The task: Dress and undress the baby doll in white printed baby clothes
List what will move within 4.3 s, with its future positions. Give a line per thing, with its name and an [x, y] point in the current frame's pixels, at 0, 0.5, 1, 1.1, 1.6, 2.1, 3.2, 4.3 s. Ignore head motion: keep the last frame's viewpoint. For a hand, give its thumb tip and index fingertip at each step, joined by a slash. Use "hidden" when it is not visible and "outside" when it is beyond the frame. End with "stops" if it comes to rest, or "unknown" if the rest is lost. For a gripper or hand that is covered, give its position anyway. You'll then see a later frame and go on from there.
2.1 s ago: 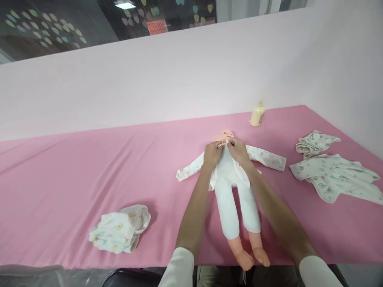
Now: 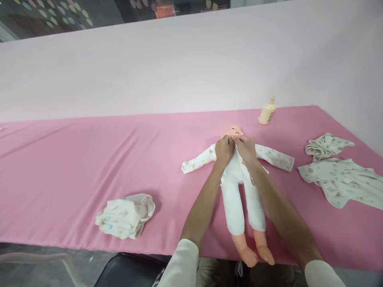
left hand: [231, 140]/[234, 143] [232, 140]/[234, 142] [229, 141]/[230, 144] [229, 141]/[230, 144] [230, 142]/[233, 143] [226, 154]/[223, 153] [233, 146]/[231, 152] [230, 146]/[227, 150]
right hand: [234, 139]/[230, 141] [232, 139]/[229, 143] [233, 141]/[230, 140] [233, 142]/[231, 142] [234, 144]/[233, 150] [238, 153]/[237, 153] [245, 148]/[250, 148] [238, 150]/[235, 154]

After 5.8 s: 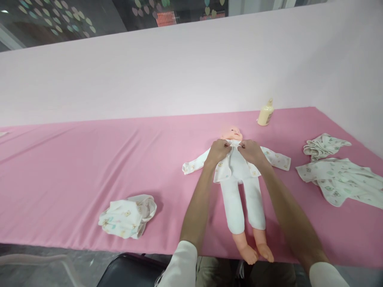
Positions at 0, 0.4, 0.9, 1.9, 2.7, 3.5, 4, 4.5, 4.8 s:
left hand: [229, 150]/[225, 152] [229, 149]/[230, 153] [231, 147]/[232, 152] [235, 146]/[237, 149] [230, 146]/[228, 150] [232, 146]/[232, 142] [233, 145]/[233, 141] [233, 146]/[233, 142] [233, 146]/[234, 144]
right hand: [242, 149]/[245, 150] [242, 149]/[245, 150] [242, 148]/[246, 150] [235, 146]/[237, 146] [234, 147]/[231, 147] [237, 147]/[236, 147] [236, 147]/[241, 152] stops

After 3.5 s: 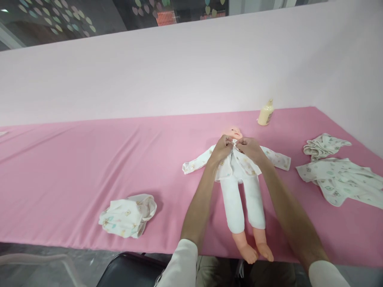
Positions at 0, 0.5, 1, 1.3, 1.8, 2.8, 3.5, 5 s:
left hand: [232, 146]/[232, 141] [233, 145]/[233, 141] [233, 145]/[233, 142] [233, 145]/[234, 144] [234, 146]/[235, 143] [230, 147]/[232, 146] [225, 143]/[225, 146] [234, 144]/[236, 147]
right hand: [237, 147]/[236, 147] [237, 147]/[241, 151] [239, 148]/[244, 151] [239, 147]/[243, 150] [238, 146]/[239, 149] [237, 150]/[235, 145] [246, 148]/[246, 151] [238, 143]/[240, 145]

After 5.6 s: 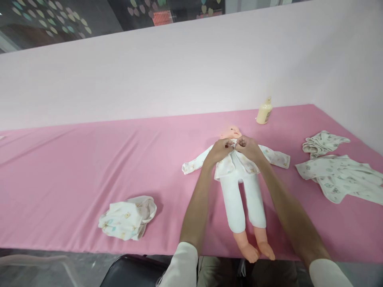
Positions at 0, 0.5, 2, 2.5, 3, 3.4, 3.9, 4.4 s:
left hand: [232, 148]/[233, 150] [231, 148]/[229, 152] [234, 164]/[237, 164] [235, 164]/[238, 165] [233, 165]/[238, 168] [232, 161]/[232, 169] [232, 162]/[233, 169] [233, 165]/[232, 172]
right hand: [236, 146]/[238, 146] [235, 149]/[234, 149] [242, 165]/[242, 173] [241, 165]/[238, 165] stops

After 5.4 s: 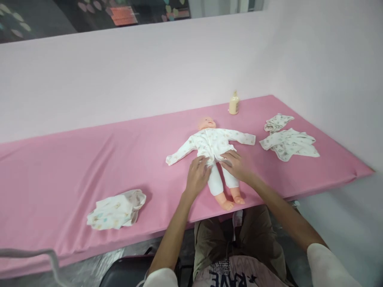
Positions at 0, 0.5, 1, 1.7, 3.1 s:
white baby pants with yellow prints: [116, 210] [116, 210] [129, 209] [241, 206] [241, 148]
left hand: [209, 167]/[209, 159] [181, 182]/[178, 176] [134, 194]/[136, 187] [178, 158]/[151, 140] [186, 113]/[189, 103]
right hand: [225, 160]/[223, 159] [280, 148]/[280, 144] [280, 149]/[281, 144] [235, 168]/[232, 167] [259, 104]/[254, 99]

